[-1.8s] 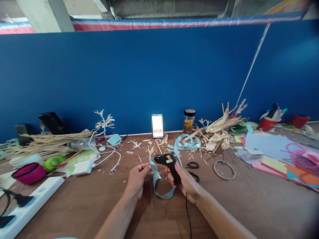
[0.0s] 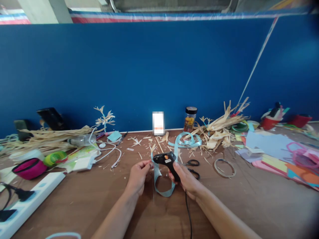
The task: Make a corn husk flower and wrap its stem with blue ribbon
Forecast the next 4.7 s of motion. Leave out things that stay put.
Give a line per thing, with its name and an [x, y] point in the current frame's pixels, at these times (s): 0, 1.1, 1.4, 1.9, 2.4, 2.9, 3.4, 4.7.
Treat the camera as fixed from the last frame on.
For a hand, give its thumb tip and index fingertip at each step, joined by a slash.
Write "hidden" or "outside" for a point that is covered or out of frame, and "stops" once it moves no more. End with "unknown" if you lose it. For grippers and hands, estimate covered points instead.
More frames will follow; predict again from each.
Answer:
black hot glue gun: [167, 161] [168, 160] [170, 159] [169, 161] [169, 161] [197, 159] [211, 168] [213, 170]
light blue ribbon: [167, 194] [167, 194] [167, 192] [167, 193] [167, 193] [175, 171] [176, 172] [176, 156]
corn husk flower on wire stem: [152, 152] [152, 152] [152, 151] [151, 151] [152, 151] [152, 151] [156, 152] [164, 159]
left hand: [154, 164]/[154, 163] [155, 163]/[155, 162] [154, 163]/[155, 162] [153, 163]/[153, 161] [154, 163]/[154, 163] [153, 163]/[152, 163] [156, 165]/[155, 166] [163, 170]/[162, 170]
right hand: [175, 163]/[169, 172] [177, 160]/[170, 170] [180, 159]/[172, 169] [177, 161]/[171, 172] [177, 161]/[171, 171] [202, 162]/[204, 161] [212, 169]/[217, 165] [163, 165]/[163, 168]

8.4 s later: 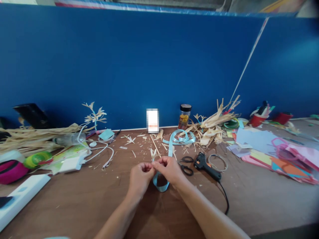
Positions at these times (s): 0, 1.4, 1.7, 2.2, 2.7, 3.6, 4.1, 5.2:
left hand: [158, 167]/[155, 168] [156, 166]/[156, 170] [155, 164]/[155, 170] [154, 164]/[155, 163] [158, 169]/[161, 161] [153, 163]/[154, 163] [154, 164]/[155, 169] [155, 166]/[152, 170]
right hand: [154, 163]/[156, 166] [156, 160]/[155, 164] [157, 159]/[155, 163] [155, 164]/[155, 165] [157, 163]/[156, 164] [154, 166]/[154, 169] [156, 165]/[157, 170] [153, 173]/[155, 173]

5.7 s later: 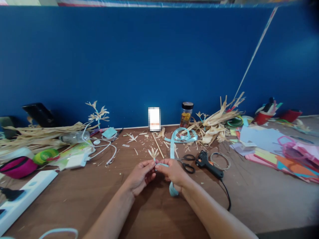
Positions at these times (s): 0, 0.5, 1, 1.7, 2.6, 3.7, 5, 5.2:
corn husk flower on wire stem: [154, 156] [153, 157] [153, 158] [156, 155] [159, 154] [163, 156] [155, 153] [154, 153]
right hand: [156, 165]/[158, 168] [158, 163]/[160, 168] [158, 166]/[160, 171] [158, 163]/[161, 167] [160, 162]/[160, 164] [159, 159]/[161, 165] [159, 163]/[157, 164] [159, 163]/[156, 164]

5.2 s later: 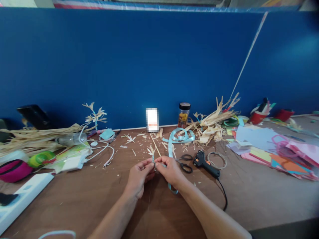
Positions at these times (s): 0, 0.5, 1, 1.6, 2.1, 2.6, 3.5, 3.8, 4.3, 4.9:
light blue ribbon: [170, 151] [170, 151] [170, 150] [176, 165] [171, 165] [171, 164] [188, 161] [188, 161] [186, 157] [185, 157]
corn husk flower on wire stem: [152, 154] [148, 153] [149, 153] [145, 150] [134, 151] [133, 158] [135, 148] [138, 148] [146, 147] [147, 150]
small corn husk blossom: hidden hidden hidden hidden hidden hidden hidden [181, 135] [153, 150] [152, 149]
left hand: [155, 164]/[153, 162] [153, 162]/[153, 162] [152, 164]/[152, 162] [148, 161]/[147, 159] [137, 165]/[137, 162] [136, 170]/[136, 168] [138, 158]/[138, 158] [141, 157]/[140, 156] [151, 157]/[151, 155] [151, 158]/[151, 156]
right hand: [157, 164]/[154, 165] [156, 164]/[156, 167] [158, 161]/[160, 165] [173, 147]/[173, 151] [176, 145]/[176, 146] [176, 153]/[178, 156] [202, 142]/[198, 142] [185, 139]/[185, 140] [152, 154]/[154, 155] [152, 154]/[154, 156]

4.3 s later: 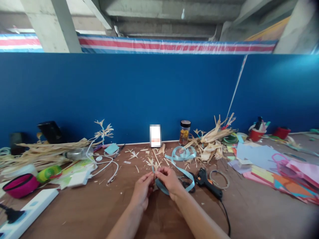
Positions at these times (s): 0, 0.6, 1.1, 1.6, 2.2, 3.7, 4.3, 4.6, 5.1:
right hand: [156, 171]/[158, 172] [156, 171]/[158, 173] [157, 172]/[158, 173] [158, 173]/[159, 173] [158, 172]/[159, 172] [157, 174]/[158, 175] [157, 177]/[158, 179] stops

